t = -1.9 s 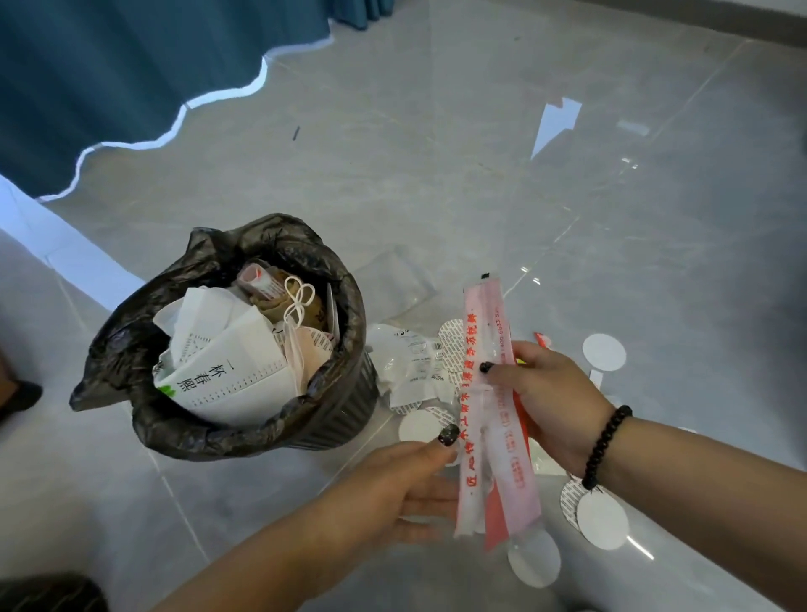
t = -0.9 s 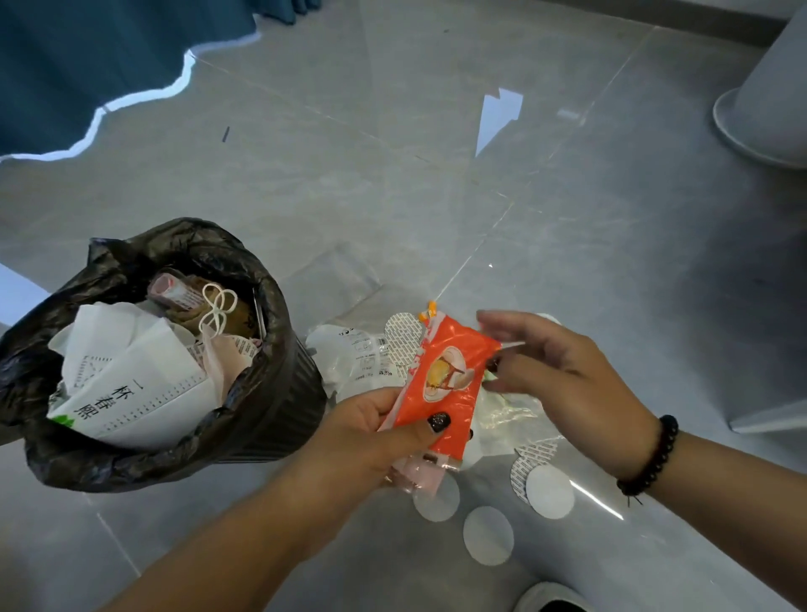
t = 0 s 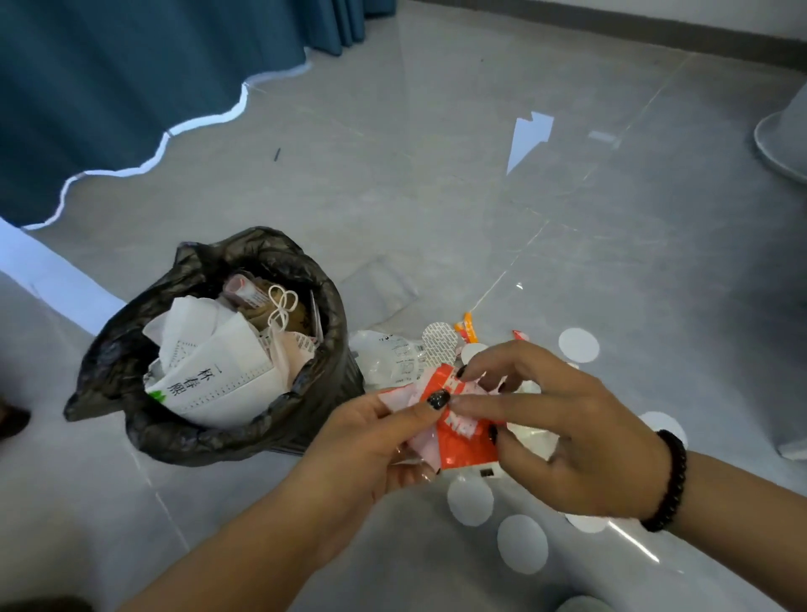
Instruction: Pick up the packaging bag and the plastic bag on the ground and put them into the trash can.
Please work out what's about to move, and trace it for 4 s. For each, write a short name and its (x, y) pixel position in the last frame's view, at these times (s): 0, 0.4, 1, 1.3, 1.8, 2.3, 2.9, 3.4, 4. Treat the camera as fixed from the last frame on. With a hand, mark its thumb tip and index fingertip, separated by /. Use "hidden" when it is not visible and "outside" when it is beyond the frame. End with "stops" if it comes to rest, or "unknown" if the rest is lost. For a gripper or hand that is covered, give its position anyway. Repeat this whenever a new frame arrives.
red and pink packaging bag: (448, 423) (381, 381) (311, 384) (264, 299) (323, 331) (266, 288) stops
frosted translucent plastic bag: (376, 291) (376, 291) (376, 291) (376, 291) (376, 291) (376, 291) (376, 291) (364, 270) (379, 320)
left hand: (442, 409)/(451, 401) (372, 391)/(384, 366) (305, 385)/(299, 361) (235, 271)/(229, 254) (291, 309)/(291, 303) (272, 353)/(295, 335) (351, 405)/(369, 368) (320, 347)/(335, 319) (308, 351)/(322, 325)
right hand: (491, 416)/(450, 397) (397, 378)/(383, 350) (367, 415)/(314, 385) (357, 394)/(306, 323) (407, 386)/(381, 316) (458, 391)/(431, 353) (402, 356)/(401, 326) (354, 323)/(351, 287) (412, 319)/(398, 307)

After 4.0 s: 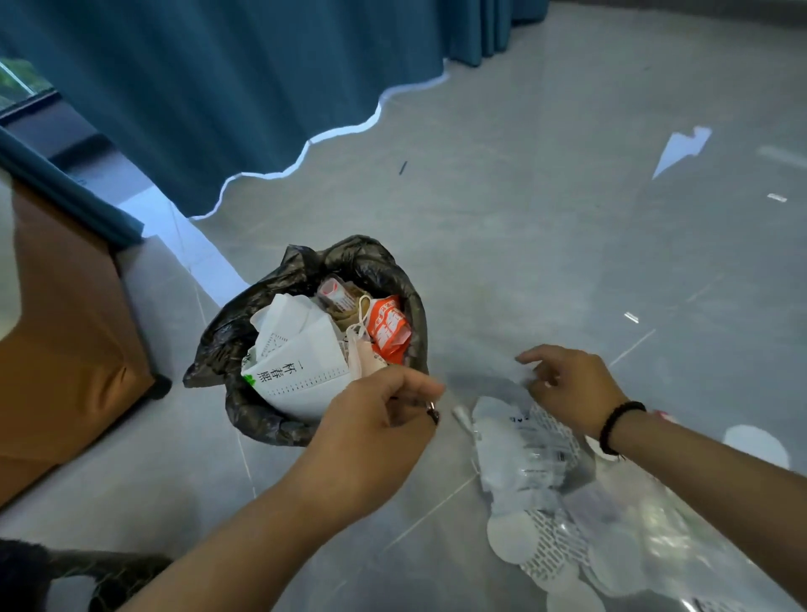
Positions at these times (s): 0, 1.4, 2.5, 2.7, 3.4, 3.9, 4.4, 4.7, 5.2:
frosted translucent plastic bag: (498, 379) (579, 479) (614, 538) (620, 528) (708, 593) (620, 530) (566, 520) (527, 497) (460, 403)
left hand: (428, 418)/(448, 393) (470, 437)/(519, 443) (517, 474)/(548, 473) (522, 475)/(538, 442) (531, 506)/(620, 536) (525, 492)/(541, 472) (504, 500)/(498, 481) (474, 533)/(479, 487) (363, 444)/(371, 428)
right hand: (532, 379)/(518, 362) (645, 454)/(591, 441) (717, 515)/(642, 396) (712, 530)/(638, 463) outside/(781, 563) (667, 553)/(649, 513) (635, 562)/(591, 506) (599, 560)/(560, 417) (503, 375)/(513, 331)

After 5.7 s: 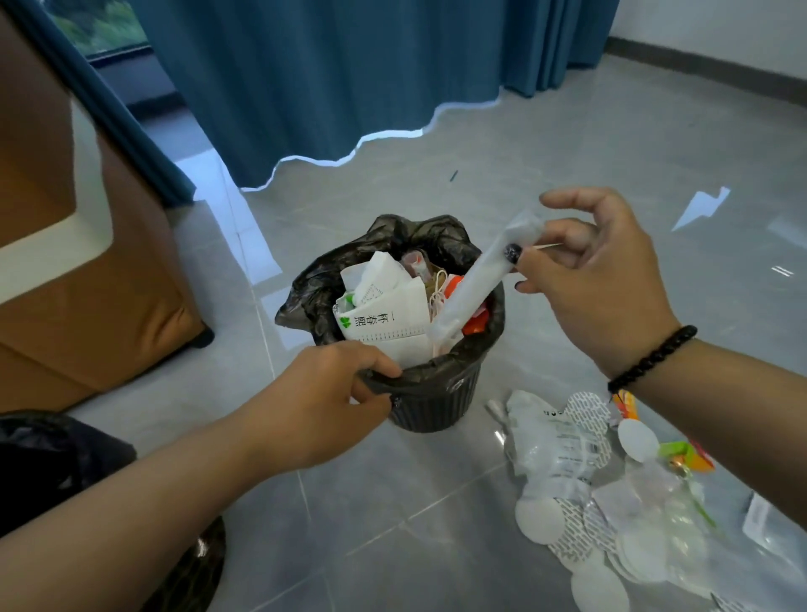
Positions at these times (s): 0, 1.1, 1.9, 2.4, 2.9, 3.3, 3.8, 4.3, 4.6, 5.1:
frosted translucent plastic bag: (483, 280) (409, 337) (406, 327) stops
white printed plastic bag: (551, 448) (551, 448) (549, 435) (546, 422) (656, 446) (761, 504) (732, 497) (718, 488) (741, 512) (619, 434)
left hand: (388, 397)/(411, 371) (363, 419)/(379, 360) (426, 446)/(445, 423) (457, 456)/(472, 435) (593, 451)/(581, 417) (728, 498)/(694, 470) (683, 478)/(669, 457) (676, 466)/(684, 468) (744, 494)/(744, 471) (584, 410)/(603, 403)
right hand: (515, 251)/(543, 200) (414, 340)/(416, 330) (554, 434)/(550, 395) (548, 439)/(554, 423) (706, 479)/(639, 453) outside/(744, 495) (728, 608)/(779, 461) (747, 537)/(725, 467) (733, 490)/(705, 468) (634, 496)/(632, 415)

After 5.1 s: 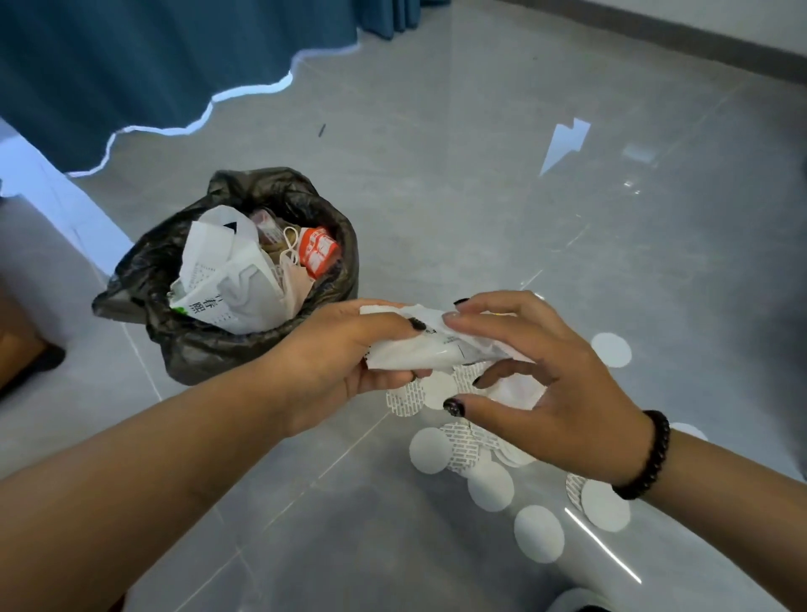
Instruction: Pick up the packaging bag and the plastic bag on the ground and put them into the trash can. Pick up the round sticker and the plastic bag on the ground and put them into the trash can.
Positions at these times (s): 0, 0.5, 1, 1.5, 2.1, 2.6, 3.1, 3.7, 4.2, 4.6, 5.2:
white printed plastic bag: (448, 343) (414, 344) (270, 220) (305, 263) (310, 269) (298, 279) stops
stack of round white stickers: (604, 505) (604, 505) (604, 505) (604, 505) (604, 505) (604, 505) (604, 505) (597, 502) (596, 502) (592, 490) (518, 420)
left hand: (417, 329)/(433, 320) (396, 365)/(409, 341) (260, 227)/(243, 200) (312, 267)/(308, 241) (325, 293)/(318, 235) (445, 366)/(460, 339) (471, 450)/(460, 407) (474, 465)/(460, 408) (487, 466)/(452, 426) (477, 440)/(472, 425) (481, 406)/(524, 409)
right hand: (455, 393)/(446, 322) (427, 361)/(426, 329) (429, 333)/(417, 319) (382, 345)/(369, 318) (461, 364)/(453, 342) (533, 393)/(523, 377) (603, 492)/(594, 459) (600, 514)/(597, 469) (599, 513)/(587, 462) (587, 495)/(586, 486) (512, 417)/(497, 366)

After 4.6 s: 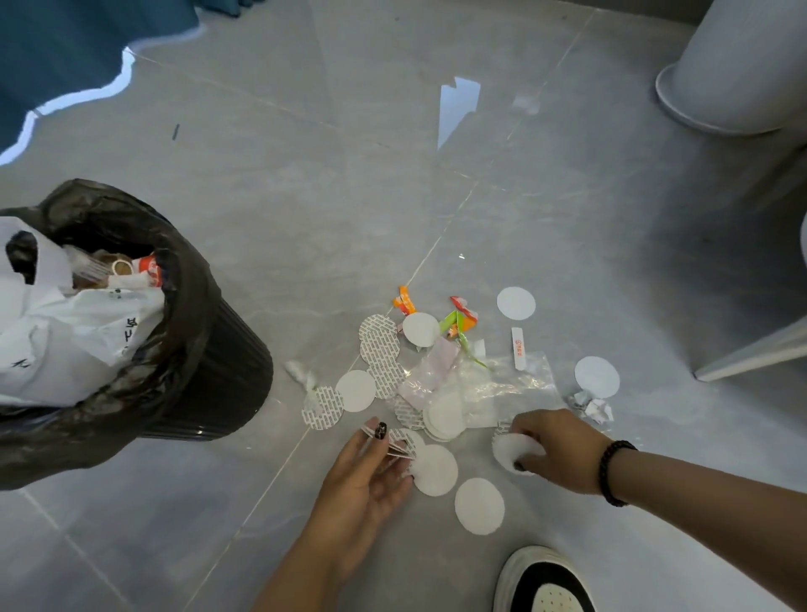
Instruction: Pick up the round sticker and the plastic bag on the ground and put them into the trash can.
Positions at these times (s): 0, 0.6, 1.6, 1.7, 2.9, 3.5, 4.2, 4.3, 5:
white printed plastic bag: (116, 322) (116, 322) (116, 322) (116, 322) (116, 322) (72, 248) (137, 298) (137, 315) (85, 357)
stack of round white stickers: (516, 452) (415, 413) (412, 414) (425, 412) (328, 385) (261, 342) (74, 162) (85, 189) (152, 286)
small twisted white scrap: (301, 375) (301, 375) (301, 375) (301, 375) outside hidden hidden hidden hidden
left hand: (392, 438)/(390, 421) (376, 408)/(422, 398) (336, 409)/(366, 423) (309, 402)/(330, 402) outside (9, 251)/(8, 202) (113, 388)/(132, 322) (79, 412)/(117, 360) (74, 443)/outside
right hand: (514, 456)/(510, 449) (410, 412)/(385, 361) (409, 416)/(409, 400) (419, 414)/(420, 399) (332, 379)/(331, 377) (263, 332)/(258, 330) (87, 150)/(66, 101) (95, 174)/(68, 138) (191, 267)/(159, 236)

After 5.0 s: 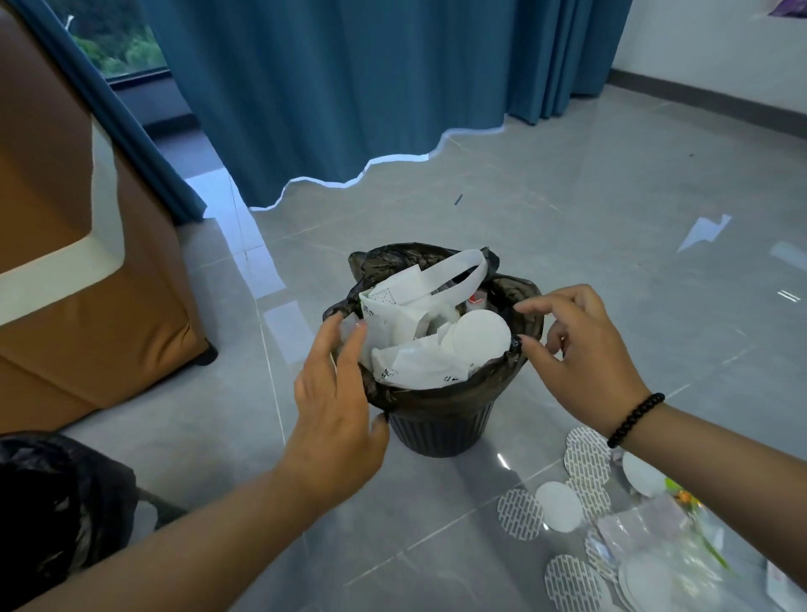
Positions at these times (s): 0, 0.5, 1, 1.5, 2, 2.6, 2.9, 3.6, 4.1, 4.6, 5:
shiny clear plastic bag: hidden outside (725, 583) outside outside (771, 611) (732, 584) (718, 570) (641, 551) (602, 495) (575, 348)
small pinkish clear plastic bag: (643, 524) (643, 524) (643, 524) (643, 524) (643, 524) (643, 524) (643, 524) (643, 524) (643, 524) (646, 496) (628, 488)
left hand: (385, 421)/(361, 323) (534, 520)/(455, 449) (628, 604)/(609, 525) outside/(653, 561) (702, 608)/(701, 582) (724, 610)/(708, 583) (700, 575)/(699, 561) (676, 566)/(700, 583) (618, 537)/(624, 554) (594, 487)/(577, 508) (565, 352)/(552, 369)
right hand: (521, 338)/(514, 307) (648, 549)/(652, 517) (697, 581)/(746, 530) outside/(739, 578) outside outside/(752, 608) outside/(705, 584) outside/(710, 608) (690, 572)/(674, 547) (633, 541)/(611, 507) (624, 500)/(611, 480)

